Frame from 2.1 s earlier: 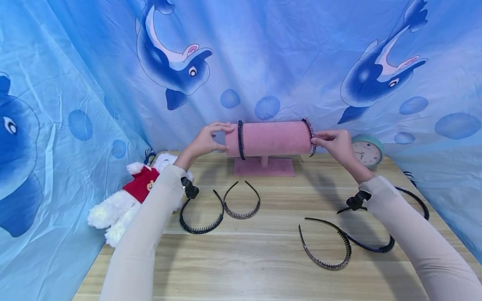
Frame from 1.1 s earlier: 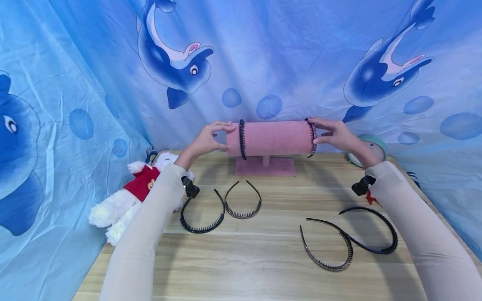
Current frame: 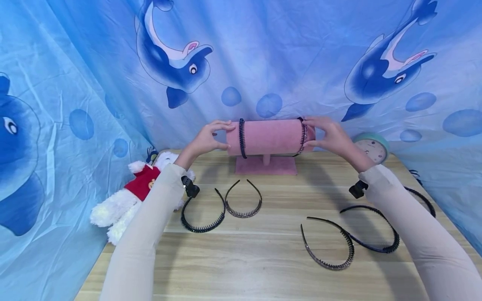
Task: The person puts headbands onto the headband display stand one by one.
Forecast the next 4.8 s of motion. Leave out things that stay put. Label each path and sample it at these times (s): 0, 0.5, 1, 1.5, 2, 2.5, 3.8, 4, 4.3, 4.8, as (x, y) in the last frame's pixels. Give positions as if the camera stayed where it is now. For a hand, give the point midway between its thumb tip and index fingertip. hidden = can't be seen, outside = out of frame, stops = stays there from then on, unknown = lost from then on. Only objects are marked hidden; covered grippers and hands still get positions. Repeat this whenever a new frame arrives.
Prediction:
beaded toothed headband: (304, 132) (295, 133) (281, 134) (269, 135) (261, 135) (254, 135) (248, 136) stops
right hand: (301, 133) (292, 136) (278, 137) (265, 137) (256, 138) (249, 138) (243, 138) (243, 138) (243, 138) (251, 147)

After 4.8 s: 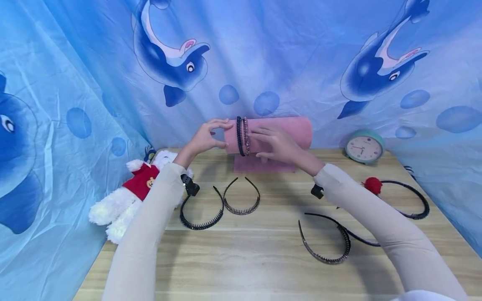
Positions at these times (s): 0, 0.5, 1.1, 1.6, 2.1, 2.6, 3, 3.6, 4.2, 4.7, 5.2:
dark jeweled toothed headband: (332, 261) (332, 261) (332, 261) (330, 258) (311, 246) (303, 229) (302, 228) (302, 228) (299, 226) (296, 215) (299, 198)
right hand: (249, 145) (275, 177) (301, 212) (301, 213) (300, 200) (309, 194) (306, 193) (311, 220) (311, 227) (312, 212) (310, 198)

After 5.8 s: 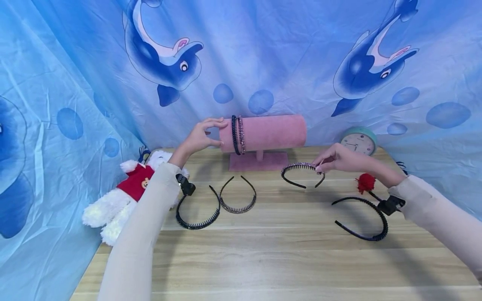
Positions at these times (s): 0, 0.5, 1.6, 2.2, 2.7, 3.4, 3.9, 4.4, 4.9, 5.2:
dark jeweled toothed headband: (303, 166) (313, 151) (324, 126) (320, 117) (316, 118) (306, 123) (306, 125) (305, 126) stops
right hand: (312, 170) (324, 155) (331, 133) (323, 124) (316, 124) (305, 126) stops

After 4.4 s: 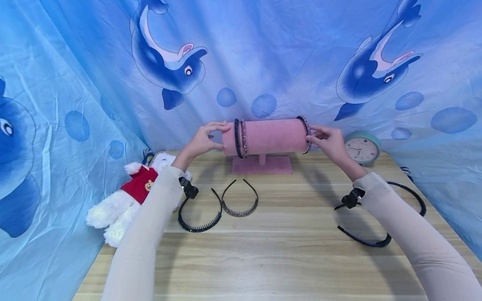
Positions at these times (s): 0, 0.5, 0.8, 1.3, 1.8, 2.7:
dark jeweled toothed headband: (307, 130) (307, 131) (307, 132) (306, 132) (305, 132) (296, 134)
right hand: (306, 131) (306, 132) (306, 130) (304, 127) (302, 128) (293, 129)

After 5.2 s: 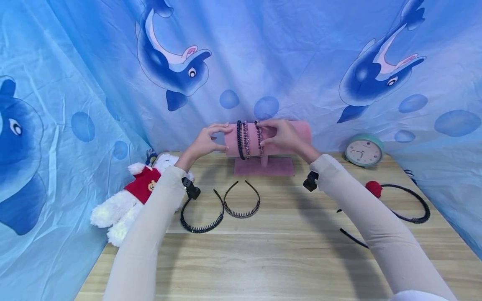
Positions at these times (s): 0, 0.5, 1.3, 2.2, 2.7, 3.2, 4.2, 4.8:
pale jeweled toothed headband: (242, 215) (242, 215) (242, 215) (248, 216) (253, 202) (263, 181) (323, 158) (330, 137)
right hand: (255, 134) (250, 134) (249, 199) (254, 217) (258, 204) (272, 184) (328, 163) (337, 145)

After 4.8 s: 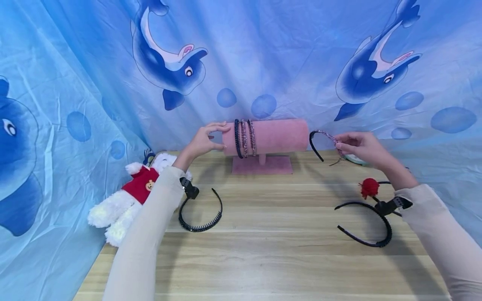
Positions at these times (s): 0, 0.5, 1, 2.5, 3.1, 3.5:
pale jeweled toothed headband: (327, 135) (318, 128) (310, 129) stops
right hand: (334, 143) (318, 134) (311, 131) (305, 127) stops

